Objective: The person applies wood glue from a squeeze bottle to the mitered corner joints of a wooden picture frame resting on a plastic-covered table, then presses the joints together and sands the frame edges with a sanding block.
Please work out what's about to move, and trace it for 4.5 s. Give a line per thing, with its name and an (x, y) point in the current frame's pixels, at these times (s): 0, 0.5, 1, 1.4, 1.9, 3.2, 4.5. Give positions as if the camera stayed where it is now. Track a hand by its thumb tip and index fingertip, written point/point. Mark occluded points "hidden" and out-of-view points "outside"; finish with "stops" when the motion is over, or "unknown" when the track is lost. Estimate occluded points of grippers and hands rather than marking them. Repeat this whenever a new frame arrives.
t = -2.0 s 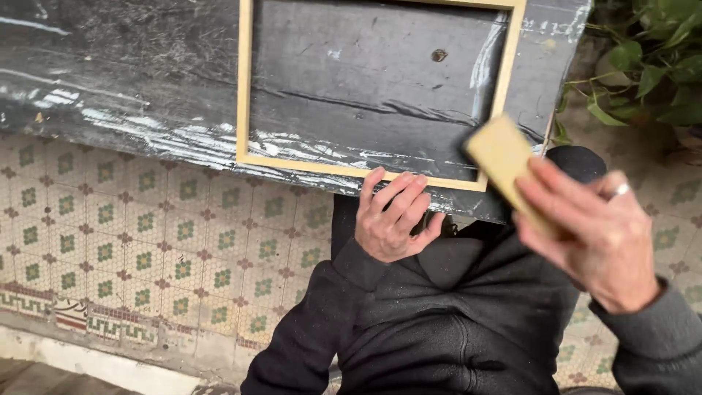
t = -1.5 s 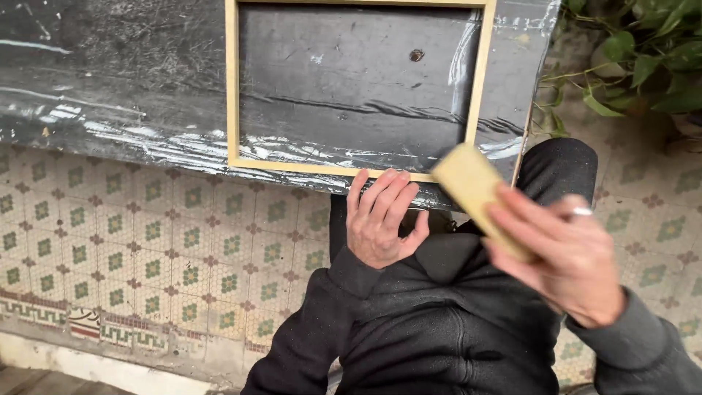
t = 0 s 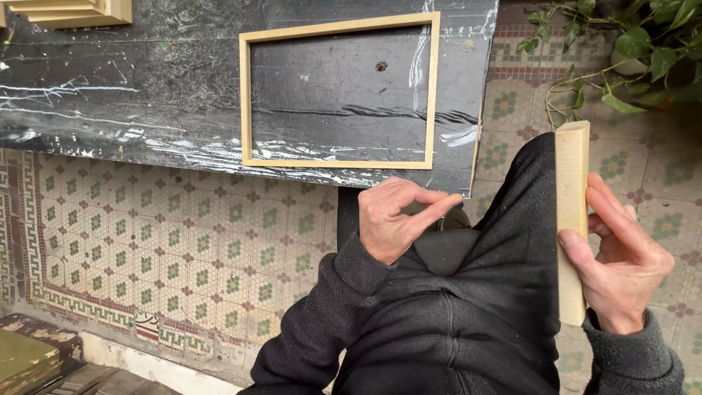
rectangular wooden picture frame: (339, 94) (361, 91) (353, 107) (350, 116) (347, 110) stops
wooden sanding block: (571, 223) (600, 217) (470, 165) (455, 154) (465, 167) (446, 190) (448, 150)
left hand: (449, 201)/(428, 205) (434, 151)/(437, 120) (389, 191)/(388, 164) (421, 196)/(403, 177) (419, 195)/(401, 176) (423, 197)/(405, 179) (423, 198)/(404, 181)
right hand: (562, 229)/(592, 189) (592, 226)/(627, 186) (469, 196)/(470, 161) (450, 194)/(446, 164) (451, 198)/(448, 170) (456, 206)/(449, 175) (446, 187)/(445, 158)

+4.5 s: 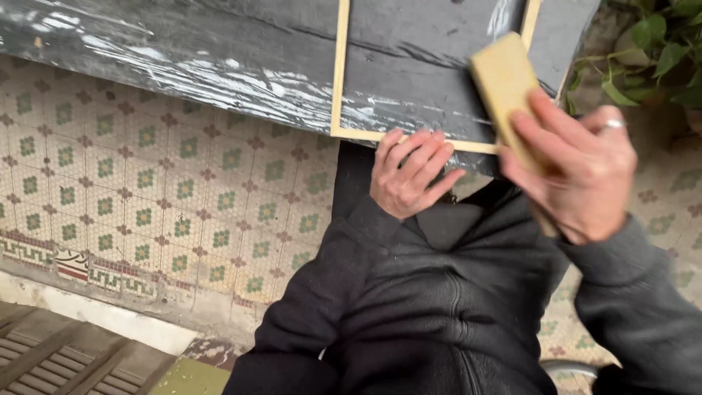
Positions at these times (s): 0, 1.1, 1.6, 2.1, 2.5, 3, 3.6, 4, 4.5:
wooden sanding block: (521, 123) (543, 138) (513, 177) (491, 153) (532, 167) (497, 175) (500, 180) (541, 145) (502, 178)
right hand: (505, 166)/(517, 133) (517, 179)/(526, 143) (506, 191)/(507, 159) (503, 182)/(509, 147) (514, 190)/(518, 155) (507, 192)/(511, 159) (504, 195)/(508, 161) (516, 179)/(523, 147) (502, 197)/(509, 161)

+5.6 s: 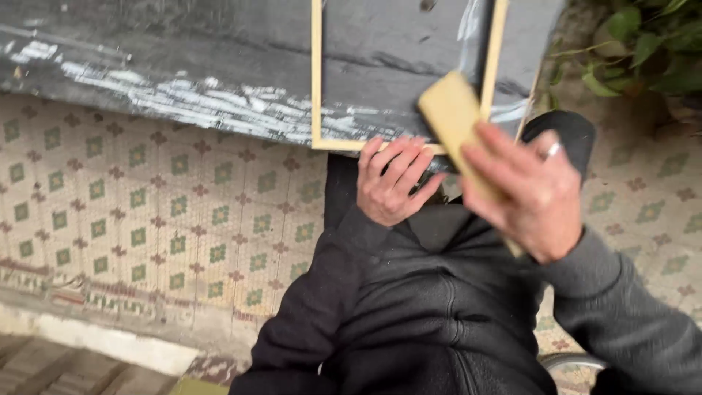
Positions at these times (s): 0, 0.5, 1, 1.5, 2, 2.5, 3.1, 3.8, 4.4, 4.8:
rectangular wooden picture frame: (404, 53) (408, 55) (409, 50) (408, 53) (406, 49) (407, 50) (401, 52) (408, 44) (414, 45) (410, 37)
wooden sanding block: (473, 154) (504, 129) (513, 152) (497, 168) (479, 143) (504, 125) (481, 141) (513, 162) (519, 154) (622, 172)
right hand: (486, 179)/(491, 145) (490, 175)/(498, 139) (502, 192)/(504, 154) (507, 185)/(504, 154) (498, 177)/(499, 141) (496, 176)/(504, 138) (498, 178)/(499, 141) (502, 191)/(500, 156) (504, 190)/(505, 155) (582, 219)/(591, 193)

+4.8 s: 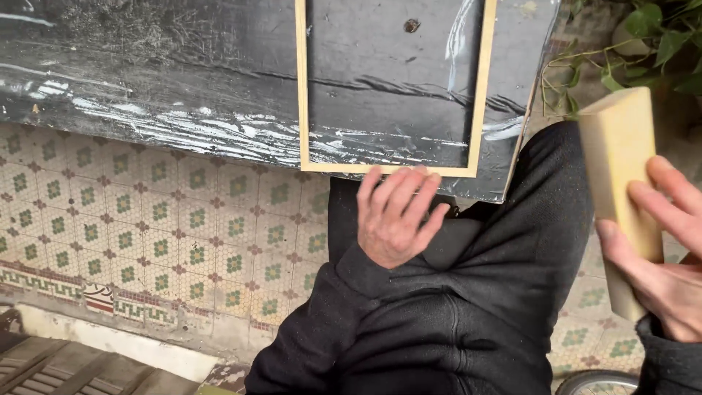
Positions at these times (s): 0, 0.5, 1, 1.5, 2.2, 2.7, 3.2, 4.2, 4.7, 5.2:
rectangular wooden picture frame: (392, 68) (389, 54) (396, 58) (363, 70) (351, 90) (349, 100) (347, 90) (352, 92) (357, 90) (350, 88)
wooden sanding block: (625, 200) (609, 236) (645, 219) (579, 171) (488, 154) (499, 156) (494, 179) (479, 141) (500, 140) (489, 171)
left hand: (445, 206)/(433, 178) (464, 212)/(453, 183) (424, 153)/(435, 113) (422, 180)/(432, 151) (428, 173)/(430, 161) (425, 173)/(426, 167) (427, 174)/(427, 166) stops
right hand: (585, 248)/(591, 222) (582, 259)/(596, 236) outside/(629, 189) (600, 193)/(582, 133) (479, 202)/(476, 154) (487, 199)/(484, 155) (489, 203)/(485, 161) (489, 189)/(489, 147) (491, 192)/(491, 152) (477, 207)/(475, 164)

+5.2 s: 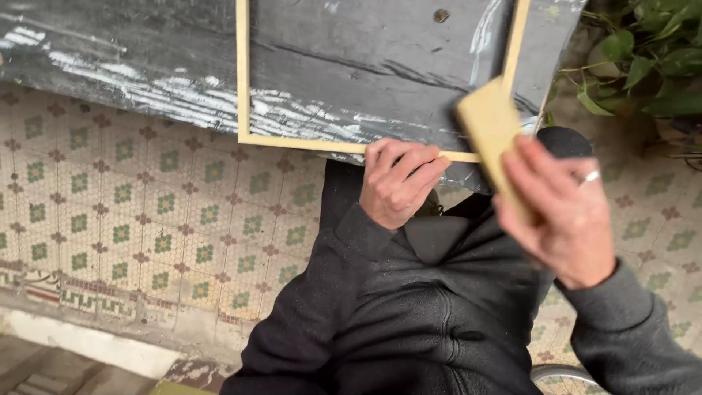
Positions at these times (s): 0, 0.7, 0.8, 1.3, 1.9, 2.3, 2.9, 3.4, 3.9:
wooden sanding block: (508, 162) (486, 153) (511, 178) (483, 159) (494, 174) (529, 143) (523, 129) (514, 165) (488, 176)
right hand: (490, 198)/(496, 154) (500, 193)/(505, 150) (507, 204)/(506, 160) (497, 191)/(504, 150) (501, 195)/(505, 157) (513, 188)/(520, 147) (509, 181)/(517, 140) (497, 196)/(501, 157) (495, 197)/(502, 156)

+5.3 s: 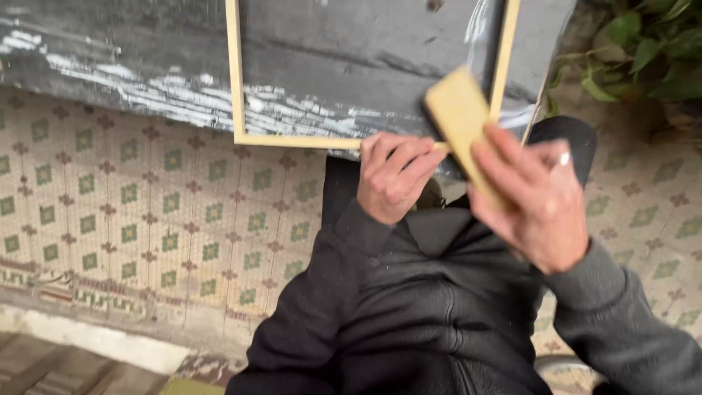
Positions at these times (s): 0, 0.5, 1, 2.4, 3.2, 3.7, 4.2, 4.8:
wooden sanding block: (476, 151) (513, 119) (520, 163) (512, 161) (478, 165) (491, 134) (532, 125) (526, 112)
right hand: (494, 186)/(501, 142) (502, 172)/(514, 128) (510, 201)/(512, 157) (505, 197)/(505, 155) (487, 196)/(491, 150) (505, 184)/(510, 137) (526, 184)/(528, 137) (525, 175)/(522, 130)

